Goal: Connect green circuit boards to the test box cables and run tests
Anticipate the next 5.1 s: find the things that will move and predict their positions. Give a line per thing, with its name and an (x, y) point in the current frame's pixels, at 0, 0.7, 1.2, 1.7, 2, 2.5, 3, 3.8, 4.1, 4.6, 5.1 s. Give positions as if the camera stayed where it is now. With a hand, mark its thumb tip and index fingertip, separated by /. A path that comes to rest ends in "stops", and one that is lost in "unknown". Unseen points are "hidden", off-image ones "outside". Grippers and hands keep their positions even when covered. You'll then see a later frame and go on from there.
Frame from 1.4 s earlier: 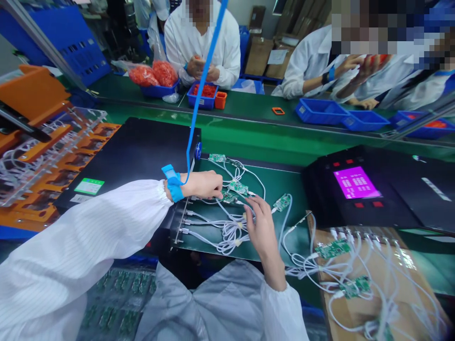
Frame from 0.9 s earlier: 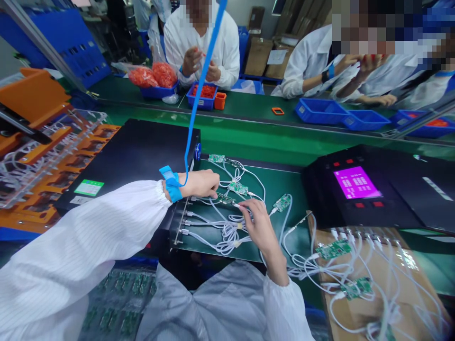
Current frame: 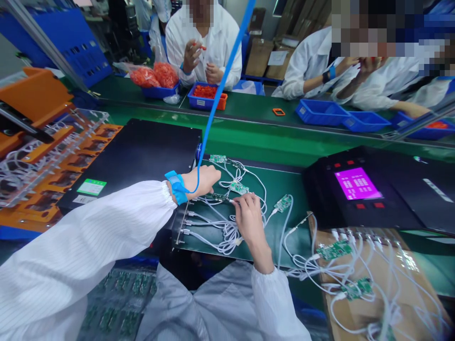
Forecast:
green circuit board: (218, 198) (223, 202) (223, 205) (224, 204) (224, 206) (218, 210) stops
white test cable: (229, 226) (231, 227) (231, 229) (230, 229) (231, 229) (229, 230) (239, 229) stops
left hand: (211, 190)/(212, 184) (218, 191)/(217, 185) (220, 192)/(217, 188) (220, 192)/(218, 187) (220, 192)/(217, 188) (222, 190)/(220, 188) (203, 159)/(203, 161) (162, 161)/(160, 159) (161, 160)/(159, 158) (161, 159)/(161, 161) (161, 160)/(161, 161)
right hand: (236, 202)/(230, 202) (240, 207)/(234, 207) (241, 210)/(234, 210) (237, 211)/(234, 207) (240, 211)/(233, 211) (237, 212)/(229, 212) (235, 216)/(231, 210) (149, 238)/(159, 212) (150, 235)/(159, 210) (155, 233)/(159, 211) (155, 234)/(159, 211)

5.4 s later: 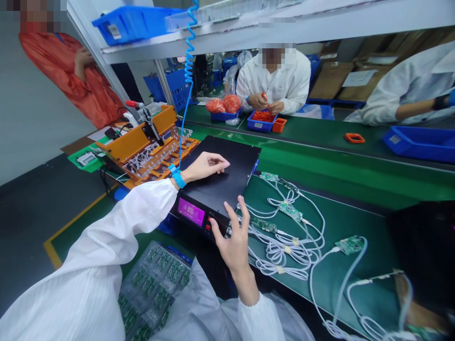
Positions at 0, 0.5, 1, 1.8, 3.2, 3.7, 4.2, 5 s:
green circuit board: (350, 244) (350, 244) (350, 244) (350, 244) hidden (446, 284) outside (436, 238)
white test cable: (332, 326) (332, 326) (332, 326) (332, 326) (332, 326) (350, 330) outside (321, 311)
left hand: (232, 166)/(228, 168) (232, 166)/(228, 167) (233, 166)/(228, 168) (244, 165)/(237, 166) (260, 191)/(259, 193) outside/(389, 246) outside outside/(443, 236)
right hand: (216, 220)/(224, 203) (216, 220)/(225, 203) (239, 254)/(236, 246) (315, 285)/(311, 275) unknown

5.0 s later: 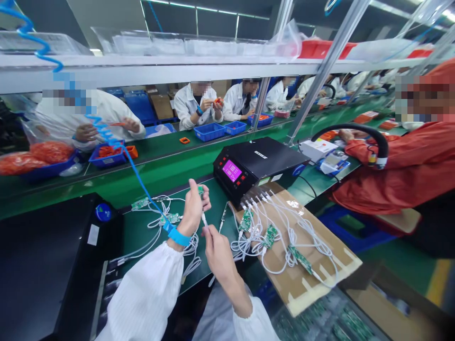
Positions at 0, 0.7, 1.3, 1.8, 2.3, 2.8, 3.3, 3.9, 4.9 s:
green circuit board: (200, 191) (216, 199) (220, 199) (223, 198) (216, 200) hidden hidden hidden hidden
green circuit board: (245, 222) (245, 222) (245, 222) (245, 222) (245, 222) (241, 222) (249, 219) (248, 215) (231, 203)
white test cable: (213, 277) (230, 273) (230, 273) (228, 273) (230, 268) stops
left hand: (188, 170)/(204, 187) (217, 200)/(219, 201) (234, 196)/(232, 208) (219, 184)/(225, 197) (212, 181)/(218, 195) (241, 202)/(242, 213) (253, 201)/(251, 213) (256, 206)/(254, 217) (235, 195)/(238, 206)
right hand: (205, 230)/(201, 241) (234, 211)/(230, 208) (235, 203)/(231, 210) (223, 221)/(223, 224) (217, 232)/(223, 222) (247, 217)/(244, 222) (259, 216)/(254, 225) (254, 215)/(251, 228) (254, 227)/(251, 240)

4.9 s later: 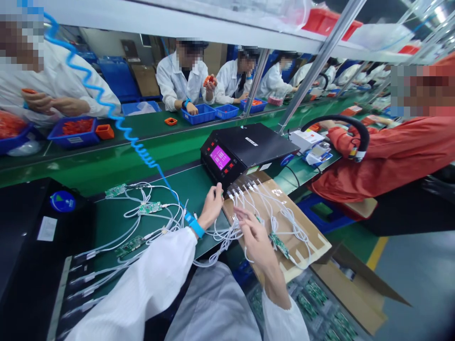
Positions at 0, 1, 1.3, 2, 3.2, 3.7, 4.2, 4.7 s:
green circuit board: (216, 192) hidden hidden (217, 202) hidden hidden hidden hidden
green circuit board: (254, 223) (254, 223) (254, 223) hidden (248, 225) (262, 220) (274, 213) (269, 197)
left hand: (221, 183)/(224, 195) (211, 182)/(215, 187) (196, 173)/(202, 179) (217, 184)/(220, 192) (238, 183)/(236, 181) (269, 200)/(264, 204) (274, 199)/(269, 211) (265, 182)/(264, 194)
right hand: (238, 217)/(235, 230) (223, 219)/(221, 222) (219, 225)/(220, 225) (225, 210)/(228, 218) (255, 215)/(258, 225) (280, 209)/(278, 228) (277, 210)/(270, 223) (252, 231)/(251, 241)

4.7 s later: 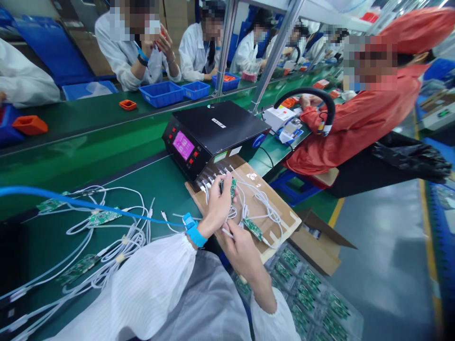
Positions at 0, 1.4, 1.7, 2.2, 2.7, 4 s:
green circuit board: (252, 228) (253, 224) (241, 211) (236, 205) (228, 196) (190, 208)
left hand: (231, 172)/(233, 184) (233, 176)/(232, 186) (245, 189)/(245, 193) (243, 185)/(241, 199) (243, 189)/(239, 197) (184, 167)/(195, 181)
right hand: (222, 226)/(222, 236) (253, 216)/(253, 217) (251, 202)/(250, 205) (243, 197)/(240, 207) (239, 194)/(236, 203) (240, 228)/(247, 225)

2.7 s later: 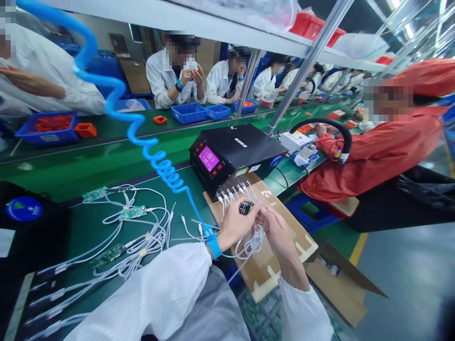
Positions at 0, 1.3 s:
green circuit board: (248, 207) (220, 210)
left hand: (263, 203)/(258, 210) (221, 176)/(224, 189)
right hand: (259, 207)/(255, 215) (256, 241)/(262, 241)

